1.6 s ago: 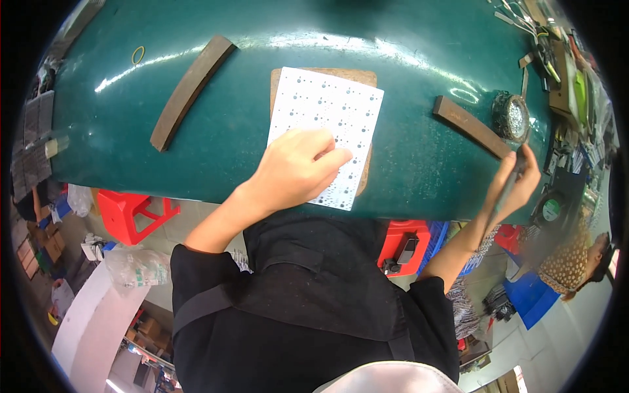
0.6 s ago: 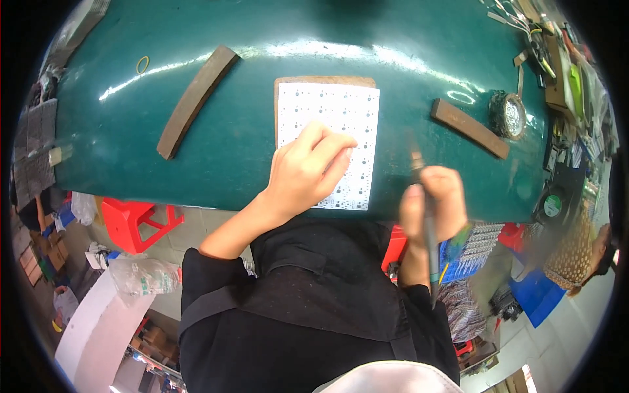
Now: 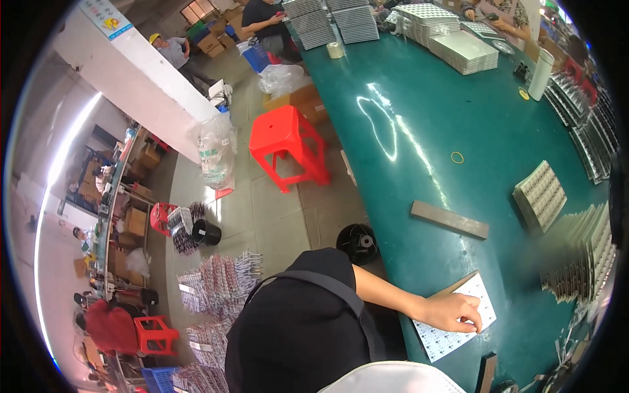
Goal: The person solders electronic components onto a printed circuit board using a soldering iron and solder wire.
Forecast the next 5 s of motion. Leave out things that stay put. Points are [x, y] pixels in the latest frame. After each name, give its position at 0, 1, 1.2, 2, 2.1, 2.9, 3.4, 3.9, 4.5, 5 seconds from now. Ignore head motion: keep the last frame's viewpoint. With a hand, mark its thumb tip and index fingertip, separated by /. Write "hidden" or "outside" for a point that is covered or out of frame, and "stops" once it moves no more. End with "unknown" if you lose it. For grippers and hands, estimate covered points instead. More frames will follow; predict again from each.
soldering iron: hidden [473, 361] [472, 363] [443, 370] [442, 369] [431, 376] [429, 374] [421, 380] [415, 381] [413, 382]
thin solder wire: hidden hidden hidden [459, 324] [459, 324] [451, 332] [449, 333] [441, 338] [438, 341] [432, 342]
left hand: [470, 331]/[474, 332] [471, 324]/[474, 318] [474, 320]/[476, 315] [453, 320]/[457, 318] [453, 321]/[457, 318] [448, 325]/[452, 324] [446, 328]/[448, 327] [438, 331]/[443, 330] [435, 335]/[439, 334] [428, 338]/[433, 337]
right hand: outside [465, 367]/[479, 362] [466, 366]/[478, 361] [445, 361]/[453, 360] [445, 360]/[452, 359] [434, 366]/[443, 367] [431, 364]/[439, 365] [423, 371]/[432, 372] [418, 372]/[426, 373] [415, 373]/[424, 374]

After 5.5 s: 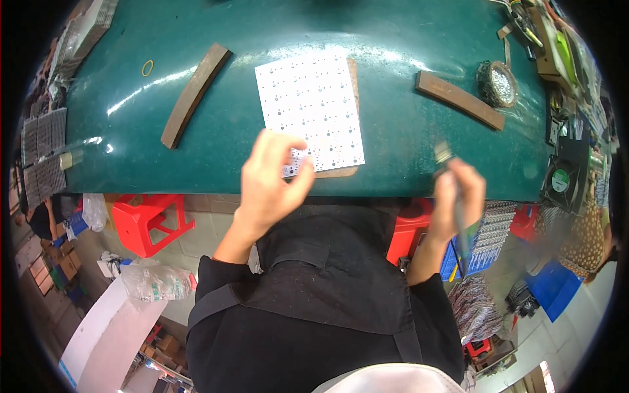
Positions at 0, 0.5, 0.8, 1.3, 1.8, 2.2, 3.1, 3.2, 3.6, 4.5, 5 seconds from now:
soldering iron: [454, 192] [484, 148] [446, 152] [447, 137] [430, 134] [400, 135] [385, 97] [386, 96] [382, 95] [414, 212] [480, 198]
white circuit board panel: [311, 111] [314, 113] [316, 105] [239, 74] [124, 88] stops
white circuit board panel with connectors: hidden hidden outside outside outside outside outside outside outside [176, 52] [244, 48]
brown backing board: [313, 120] [313, 120] [313, 120] [313, 120] [313, 120] [313, 120] [313, 120] [313, 120] [313, 120] [369, 176] [444, 128]
thin solder wire: [306, 154] [268, 150] hidden hidden hidden hidden hidden hidden hidden hidden hidden
left hand: [303, 160]/[299, 146] [280, 148]/[264, 130] [285, 143]/[273, 124] [175, 72]/[177, 62] [89, 92]/[100, 91] outside outside outside outside [142, 94]/[152, 78] [202, 81]/[209, 72]
right hand: [448, 173]/[456, 162] [483, 117]/[489, 107] [436, 129]/[437, 128] [440, 107]/[439, 106] [416, 107]/[415, 106] [383, 119]/[387, 115] [364, 110]/[372, 111] [365, 111]/[373, 112] [362, 112]/[372, 112] [391, 211]/[401, 196] [466, 157]/[487, 159]

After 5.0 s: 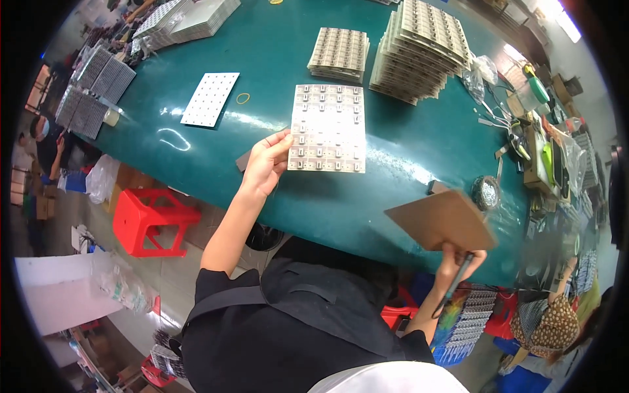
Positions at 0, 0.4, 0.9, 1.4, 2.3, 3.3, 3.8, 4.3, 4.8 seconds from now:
soldering iron: [462, 271] [501, 240] [447, 203] [435, 195] [421, 178] [421, 178] [389, 200] stops
white circuit board panel with connectors: [328, 128] [353, 140] [358, 149] hidden hidden [381, 179] [365, 195] stops
brown backing board: [442, 220] [466, 196] [396, 172] [394, 174] [376, 172] [376, 187] [362, 197] stops
thin solder wire: hidden hidden hidden hidden hidden hidden [286, 191] [285, 203] [293, 228]
left hand: [291, 136]/[295, 132] [318, 146]/[321, 144] [350, 172]/[353, 168] [351, 179]/[355, 173] [333, 168]/[339, 162] [335, 164]/[357, 160] [328, 171]/[353, 178] [341, 193]/[352, 183] [350, 234]/[370, 191]
right hand: [454, 241]/[469, 242] [495, 217]/[504, 214] [431, 174]/[440, 182] [423, 171]/[435, 176] [406, 163]/[423, 160] [402, 202]/[409, 186] [389, 218]/[387, 213] [388, 224]/[383, 216] [382, 223]/[381, 216]

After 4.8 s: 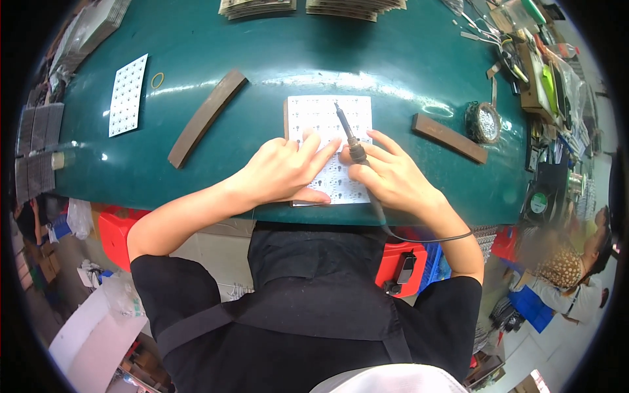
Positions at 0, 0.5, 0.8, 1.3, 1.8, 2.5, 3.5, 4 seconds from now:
soldering iron: [359, 155] [444, 137] [434, 145] [407, 154] [395, 182] [402, 189] [428, 132] [506, 151]
brown metal bar: [451, 139] [451, 139] [435, 146] [416, 151] [416, 151] [416, 151] [436, 138] [439, 136]
right hand: [359, 180]/[355, 173] [417, 143]/[426, 136] [406, 151]/[418, 147] [378, 175]/[391, 163] [368, 204]/[377, 193] [367, 207]/[384, 198] [413, 141]/[417, 129] [508, 150]/[510, 154]

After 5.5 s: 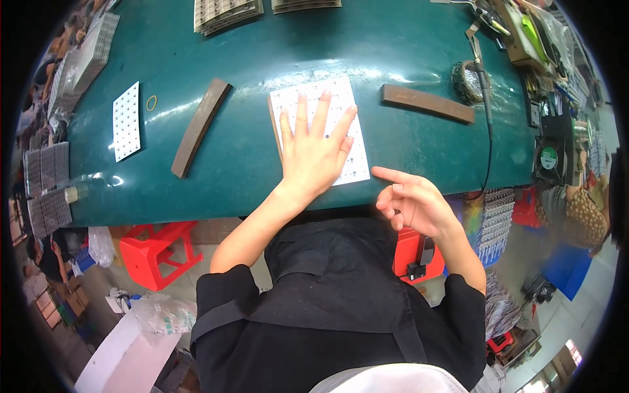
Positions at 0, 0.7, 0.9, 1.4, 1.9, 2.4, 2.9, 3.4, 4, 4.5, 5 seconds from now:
white circuit board panel with connectors: [320, 134] [321, 134] [319, 135] [300, 116] [270, 123] [244, 129] [284, 137] [331, 145] [332, 140] [337, 143] [341, 140]
brown backing board: [316, 136] [318, 136] [318, 138] [310, 116] [261, 93] [356, 50] [374, 161] stops
left hand: [347, 138]/[352, 110] [348, 140]/[353, 109] [342, 139]/[347, 108] [306, 120]/[303, 73] [267, 81]/[268, 51] [207, 133]/[224, 93] [242, 142]/[267, 113] [299, 130]/[329, 120] [302, 121]/[333, 111] [307, 119]/[341, 112] [312, 117]/[345, 111]
right hand: [397, 183]/[375, 170] [394, 194]/[370, 173] [386, 204]/[367, 176] [310, 181]/[327, 151] [219, 133]/[230, 114] [409, 11]/outside [410, 115]/[406, 100] [280, 146]/[275, 137] [279, 120]/[285, 111] [284, 135]/[259, 129] [281, 137]/[259, 130]

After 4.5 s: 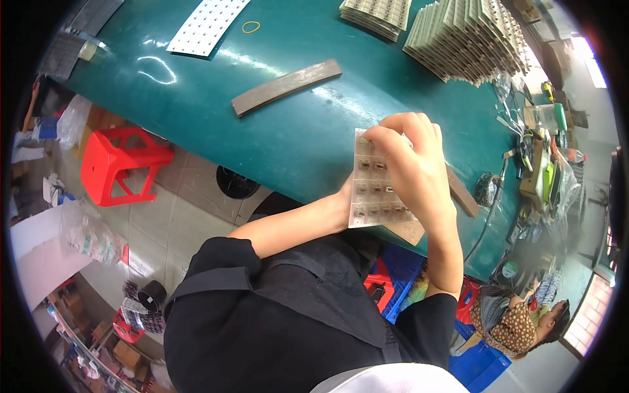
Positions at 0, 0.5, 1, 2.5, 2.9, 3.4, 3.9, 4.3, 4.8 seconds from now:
white circuit board panel with connectors: [390, 179] [391, 178] [390, 178] [395, 177] [394, 178] [395, 178] [394, 179] [397, 180] [374, 146]
left hand: [385, 148]/[412, 160] [387, 149]/[411, 161] [389, 148]/[415, 160] [395, 145]/[422, 161] [392, 145]/[419, 159] [392, 144]/[420, 160] [390, 146]/[426, 161] [385, 141]/[419, 155] [345, 126]/[368, 123]
right hand: [383, 151]/[375, 134] [378, 151]/[371, 134] [378, 149]/[372, 133] [383, 138]/[378, 132] [379, 141]/[375, 132] [378, 146]/[375, 135] [380, 144]/[376, 136] [421, 134]/[419, 114] [437, 187]/[424, 178]

